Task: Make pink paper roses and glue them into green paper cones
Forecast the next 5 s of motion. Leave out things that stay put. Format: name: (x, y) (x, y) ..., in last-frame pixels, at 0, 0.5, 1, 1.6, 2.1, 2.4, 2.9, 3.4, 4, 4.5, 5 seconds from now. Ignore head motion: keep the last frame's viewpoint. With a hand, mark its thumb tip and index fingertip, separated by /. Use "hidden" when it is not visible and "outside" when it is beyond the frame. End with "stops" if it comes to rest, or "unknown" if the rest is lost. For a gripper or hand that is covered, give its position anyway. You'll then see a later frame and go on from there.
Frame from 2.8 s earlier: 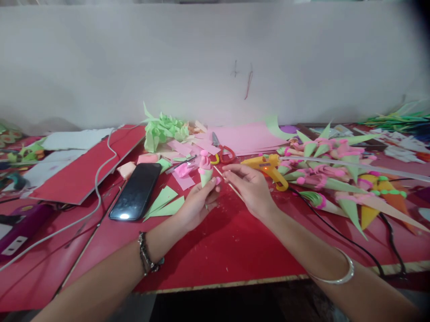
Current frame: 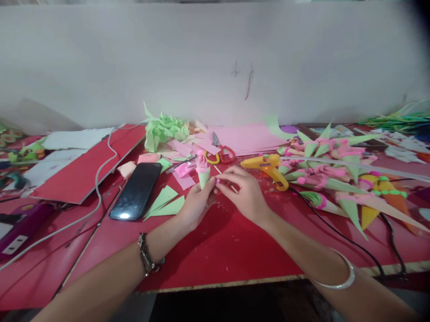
pink paper rose in green cone: (203, 174) (201, 170) (206, 173) (209, 175) (213, 177) (216, 180) (216, 180) (217, 180) (218, 183) (203, 176) (204, 176)
thin wooden stick: (225, 177) (230, 183) (231, 184) (233, 187) (235, 190) (236, 191) (236, 192) hidden hidden (224, 177) (226, 179)
left hand: (218, 178)/(215, 188) (213, 172)/(214, 182) (216, 175)/(219, 187) (218, 178)/(221, 190) (224, 181)/(225, 194) (227, 184)/(227, 197) (229, 186)/(228, 197) (229, 188)/(229, 199) (233, 192)/(228, 202) (218, 177)/(213, 191) (221, 180)/(213, 191)
right hand: (220, 183)/(214, 180) (232, 171)/(227, 172) (227, 175)/(230, 177) (232, 169)/(225, 164) (230, 170)/(226, 164) (231, 169)/(229, 169) (224, 177)/(222, 175) (222, 177)/(222, 175) (220, 180)/(225, 170) (218, 185)/(214, 183) (221, 181)/(218, 184)

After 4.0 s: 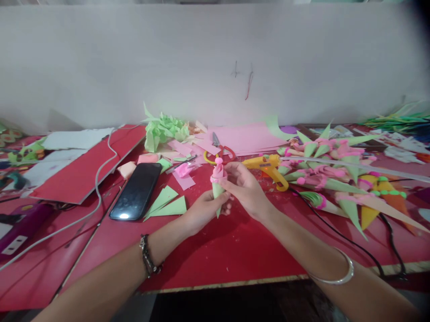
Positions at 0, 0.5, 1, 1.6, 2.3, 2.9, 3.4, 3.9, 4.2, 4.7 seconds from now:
pink paper rose in green cone: (218, 183) (203, 176) (204, 176) (205, 174) (202, 175) (204, 175) (205, 175) (210, 175) (211, 176) (212, 178)
thin wooden stick: hidden (224, 177) (226, 180) (227, 180) (227, 181) (228, 182) (229, 183) (231, 185) stops
left hand: (234, 192)/(229, 203) (218, 178)/(213, 191) (221, 180)/(213, 191) (217, 178)/(214, 188) (217, 177)/(212, 188) (219, 179)/(213, 190) (222, 182)/(223, 187) (221, 178)/(225, 188) (222, 180)/(227, 189) (226, 184)/(227, 193)
right hand: (221, 180)/(225, 171) (218, 186)/(214, 183) (222, 182)/(218, 184) (225, 174)/(223, 173) (222, 179)/(223, 179) (224, 176)/(223, 173) (227, 173)/(224, 172) (229, 171)/(225, 168) (230, 170)/(228, 169) (225, 175)/(222, 173)

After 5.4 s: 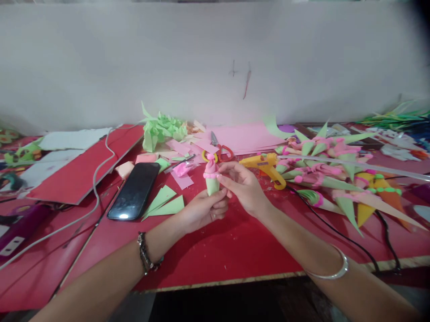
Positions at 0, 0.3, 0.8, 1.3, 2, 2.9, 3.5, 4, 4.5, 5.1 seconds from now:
pink paper rose in green cone: (212, 180) (213, 181) (215, 182) (213, 183) (202, 175) (206, 176) (211, 178) (214, 180) stops
thin wooden stick: hidden hidden hidden hidden (223, 175) (226, 182) (230, 186) hidden hidden hidden
left hand: (228, 190)/(229, 199) (230, 192)/(232, 200) (232, 197)/(227, 202) (230, 195)/(223, 201) (218, 179)/(221, 184) (216, 180)/(212, 191) (220, 183)/(219, 197) (222, 188)/(219, 201) stops
right hand: (219, 177)/(220, 172) (218, 178)/(217, 166) (217, 179)/(216, 166) (217, 177)/(214, 166) (215, 187)/(211, 184) (224, 172)/(221, 169) (225, 171)/(220, 168) (220, 178)/(216, 175) (220, 175)/(224, 170) (218, 176)/(220, 164)

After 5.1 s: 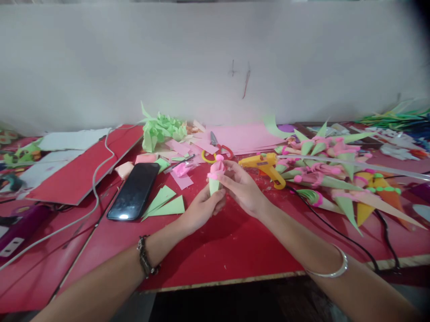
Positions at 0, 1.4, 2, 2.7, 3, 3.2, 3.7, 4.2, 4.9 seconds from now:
pink paper rose in green cone: (215, 180) (220, 192) stops
thin wooden stick: hidden (222, 178) (235, 188) stops
small plastic bag of pink clay: (183, 169) (186, 166) (205, 172) (204, 176) (205, 177) (207, 177) (209, 178) (206, 183) (212, 183)
left hand: (224, 188)/(219, 201) (192, 172)/(189, 161) (205, 180)/(204, 163) (202, 184)/(209, 169) (206, 186)/(211, 171) (209, 185)/(212, 174) (202, 169)/(204, 179) (200, 170)/(200, 183) (211, 175)/(207, 184)
right hand: (218, 176)/(220, 164) (217, 180)/(217, 170) (224, 170)/(221, 166) (218, 178)/(217, 171) (218, 180)/(219, 170) (219, 179)/(224, 171) (220, 178)/(218, 169) (215, 184)/(204, 173) (222, 176)/(219, 177)

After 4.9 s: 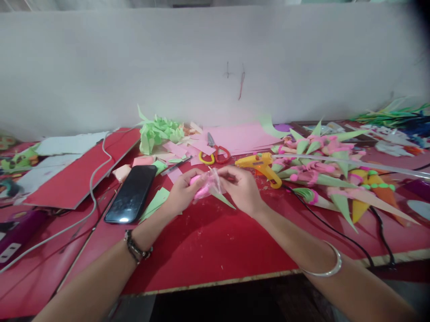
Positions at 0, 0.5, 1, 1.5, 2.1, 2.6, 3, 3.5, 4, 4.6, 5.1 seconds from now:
pink paper rose in green cone: (216, 192) (216, 192) (213, 190) (210, 186) (207, 181) (205, 176) (200, 174) (198, 179) (204, 182) (209, 186) (212, 187)
small plastic bag of pink clay: (204, 184) (180, 174) stops
left hand: (207, 176)/(204, 185) (184, 174)/(181, 164) (213, 197)/(213, 183) (211, 194)/(207, 181) (204, 181)/(201, 163) (200, 177)/(197, 158) (197, 171)/(197, 161) (196, 174)/(197, 159) (203, 180)/(202, 167) (209, 183)/(208, 167) (208, 185)/(210, 166)
right hand: (217, 177)/(215, 178) (220, 173)/(218, 171) (219, 172)/(219, 176) (218, 173)/(215, 175) (218, 176)/(214, 175) (214, 176)/(209, 174) (209, 187)/(206, 182) (217, 175)/(214, 174) (214, 178)/(210, 177) (211, 181)/(208, 176) (210, 182)/(205, 168)

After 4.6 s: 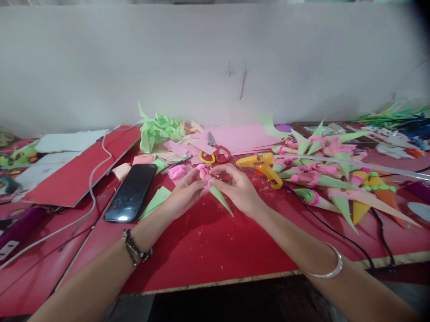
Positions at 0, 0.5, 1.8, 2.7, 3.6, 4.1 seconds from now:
pink paper rose in green cone: (211, 185) (213, 186) (209, 177) (209, 194) (193, 181) (198, 192)
left hand: (209, 182)/(209, 166) (209, 184)/(211, 165) (216, 186)/(207, 163) (223, 199)/(215, 166) (206, 178)/(205, 163) (216, 198)/(214, 171)
right hand: (211, 181)/(209, 175) (211, 181)/(206, 167) (207, 194)/(202, 192) (206, 202)/(201, 202) (200, 205)/(208, 217) (202, 197)/(202, 201)

